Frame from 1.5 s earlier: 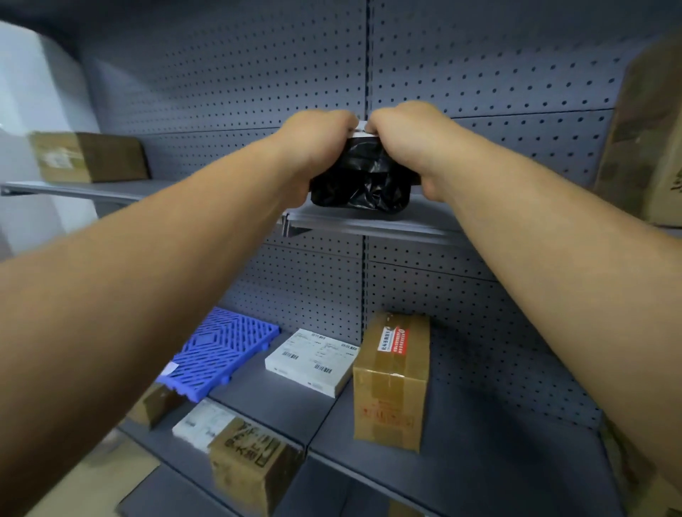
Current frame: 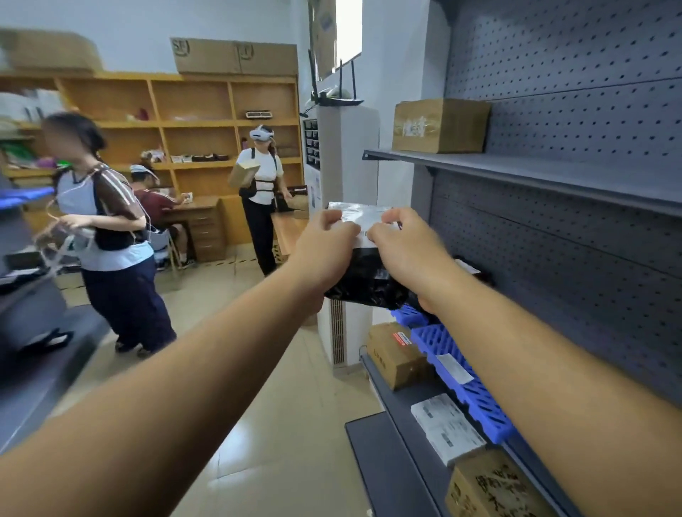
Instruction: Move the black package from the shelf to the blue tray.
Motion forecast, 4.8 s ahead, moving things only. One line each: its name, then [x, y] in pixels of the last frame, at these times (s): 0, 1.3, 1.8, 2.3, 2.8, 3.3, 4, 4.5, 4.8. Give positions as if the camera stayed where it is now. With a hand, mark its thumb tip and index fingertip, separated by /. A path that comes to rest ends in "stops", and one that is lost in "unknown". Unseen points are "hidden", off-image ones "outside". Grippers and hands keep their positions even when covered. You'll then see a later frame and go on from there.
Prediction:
black package with white label: [365, 259] [333, 248] [374, 235] [419, 243] [430, 256] [428, 256] [430, 251] [426, 245] [426, 245]
left hand: [356, 223]/[345, 209] [318, 219]/[315, 211] [366, 210]/[363, 202] [409, 217]/[406, 213] [414, 225]/[411, 223] [412, 221]/[405, 217] [413, 219]/[411, 210] [426, 232]/[432, 218] [440, 250]/[450, 234]
right hand: [377, 223]/[382, 208] [331, 221]/[337, 214] [378, 211]/[382, 206] [417, 219]/[428, 213] [427, 226]/[442, 222] [432, 227]/[447, 221] [437, 230]/[457, 223] [440, 249]/[464, 247] [456, 267]/[485, 266]

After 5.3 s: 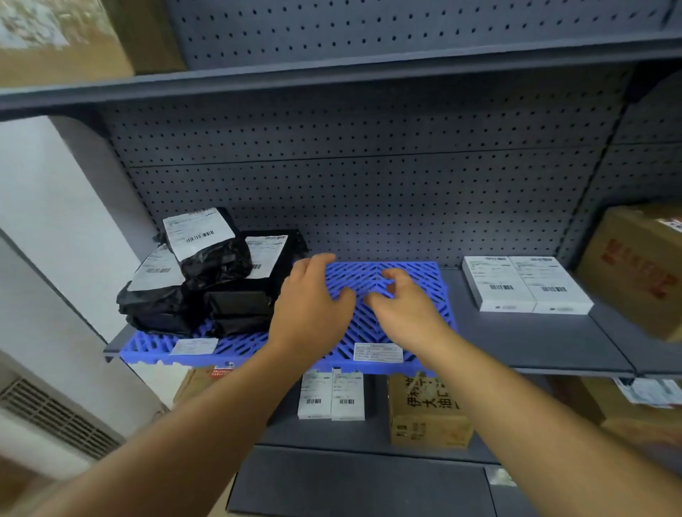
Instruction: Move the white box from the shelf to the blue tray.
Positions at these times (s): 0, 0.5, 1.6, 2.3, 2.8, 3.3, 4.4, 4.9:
small white labeled box: [315, 394] [315, 394] [315, 394] [315, 394] [314, 391] [311, 397] [290, 396] [274, 416]
small white labeled box: [347, 395] [347, 395] [347, 395] [347, 395] [344, 392] [349, 397] [341, 396] [337, 415]
left hand: [350, 286]/[333, 253] [338, 340]/[330, 304] [313, 430]/[313, 406] [316, 418]/[314, 400] [329, 405]/[327, 389] [329, 416]/[323, 395] [310, 417]/[306, 392] [296, 446]/[292, 415]
right hand: [372, 288]/[385, 262] [356, 335]/[365, 311] [344, 428]/[346, 414] [338, 417]/[346, 407] [334, 404]/[336, 389] [332, 415]/[339, 401] [327, 412]/[338, 389] [319, 441]/[334, 413]

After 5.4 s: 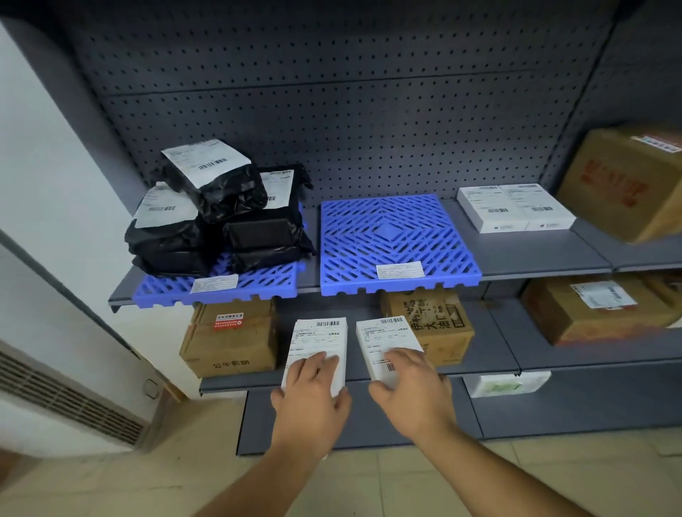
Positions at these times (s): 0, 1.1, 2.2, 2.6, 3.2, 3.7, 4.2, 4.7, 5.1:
small white labeled box: [317, 353] [371, 282] [352, 214] [359, 220] [360, 219] [358, 220] [352, 228] stops
small white labeled box: [390, 350] [491, 262] [430, 201] [423, 209] [420, 211] [420, 213] [441, 212] stops
left hand: [344, 384]/[335, 352] [427, 322]/[404, 282] [383, 228]/[371, 208] [388, 224]/[376, 206] [387, 219]/[376, 202] [397, 216]/[388, 199] [450, 206]/[439, 191] [506, 207]/[489, 188] [514, 201]/[500, 183]
right hand: [377, 377]/[384, 349] [482, 295]/[485, 259] [418, 216]/[426, 198] [412, 214]/[420, 199] [413, 212]/[421, 193] [424, 210]/[433, 193] [487, 206]/[491, 191] [541, 206]/[539, 194] [544, 198]/[547, 185]

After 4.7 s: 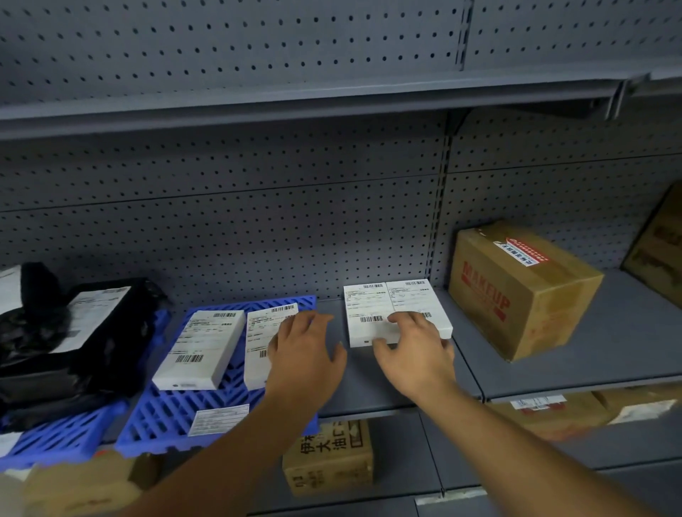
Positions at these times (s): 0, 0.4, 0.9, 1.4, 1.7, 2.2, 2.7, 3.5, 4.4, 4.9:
small white labeled box: [369, 312] [369, 312] [369, 312] [369, 303] [367, 308] [367, 312] [364, 295] [254, 298] [184, 322] [182, 332]
small white labeled box: [420, 305] [420, 305] [420, 305] [416, 298] [421, 301] [430, 303] [424, 284] [326, 284] [274, 314] [273, 324]
left hand: [339, 340]/[328, 313] [357, 327]/[350, 301] [386, 319]/[377, 296] [397, 316]/[385, 298] [403, 324]/[383, 301] [402, 331]/[381, 305] [403, 313]/[380, 286] [293, 313]/[271, 288] [219, 342]/[203, 311] [216, 349]/[201, 317]
right hand: [381, 336]/[389, 315] [393, 320]/[404, 300] [406, 307]/[413, 291] [407, 311]/[404, 297] [411, 312]/[410, 299] [419, 319]/[422, 300] [414, 299]/[419, 279] [312, 302]/[323, 286] [242, 330]/[265, 313] [240, 338]/[260, 327]

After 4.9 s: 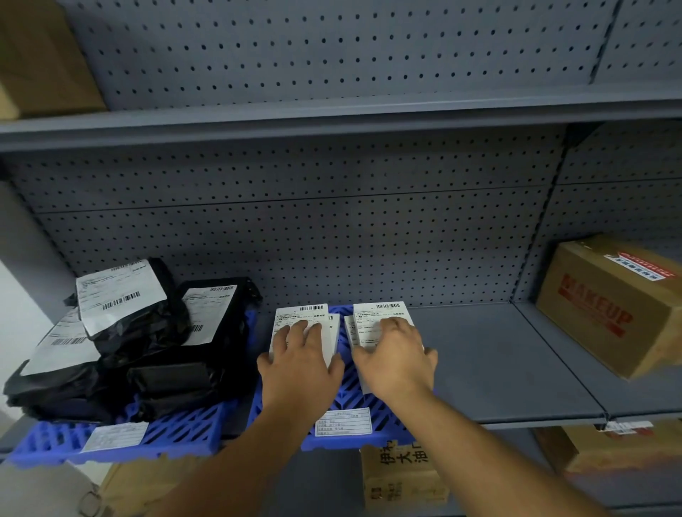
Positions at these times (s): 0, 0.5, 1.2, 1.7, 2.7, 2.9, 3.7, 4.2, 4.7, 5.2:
small white labeled box: [300, 333] [303, 332] [299, 333] [291, 343] hidden hidden hidden hidden hidden hidden
small white labeled box: [384, 328] [381, 329] [379, 329] [383, 344] [383, 344] hidden hidden hidden hidden hidden
left hand: [338, 350]/[316, 319] [339, 348]/[316, 317] [335, 342]/[316, 313] [369, 343]/[354, 315] outside outside outside outside outside outside
right hand: [362, 341]/[375, 331] [356, 343]/[373, 322] [365, 338]/[379, 315] [401, 341]/[413, 324] outside outside outside unknown

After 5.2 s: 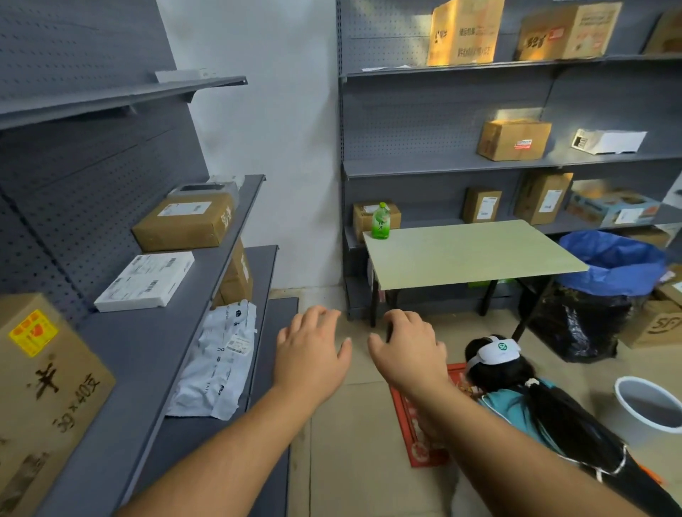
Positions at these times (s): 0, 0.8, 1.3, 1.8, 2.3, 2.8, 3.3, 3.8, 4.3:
left hand: [346, 336]/[336, 311] [357, 259]/[348, 245] [338, 243]/[332, 233] [318, 220]/[314, 211] [294, 203]/[287, 196] [244, 200]/[232, 195] [180, 229]/[166, 223] [163, 263]/[141, 265] [166, 263]/[141, 271]
right hand: [374, 330]/[385, 312] [376, 258]/[382, 249] [353, 242]/[360, 235] [332, 221]/[339, 215] [305, 202]/[308, 200] [257, 200]/[254, 196] [192, 216]/[185, 210] [163, 254]/[147, 253] [162, 261]/[148, 266]

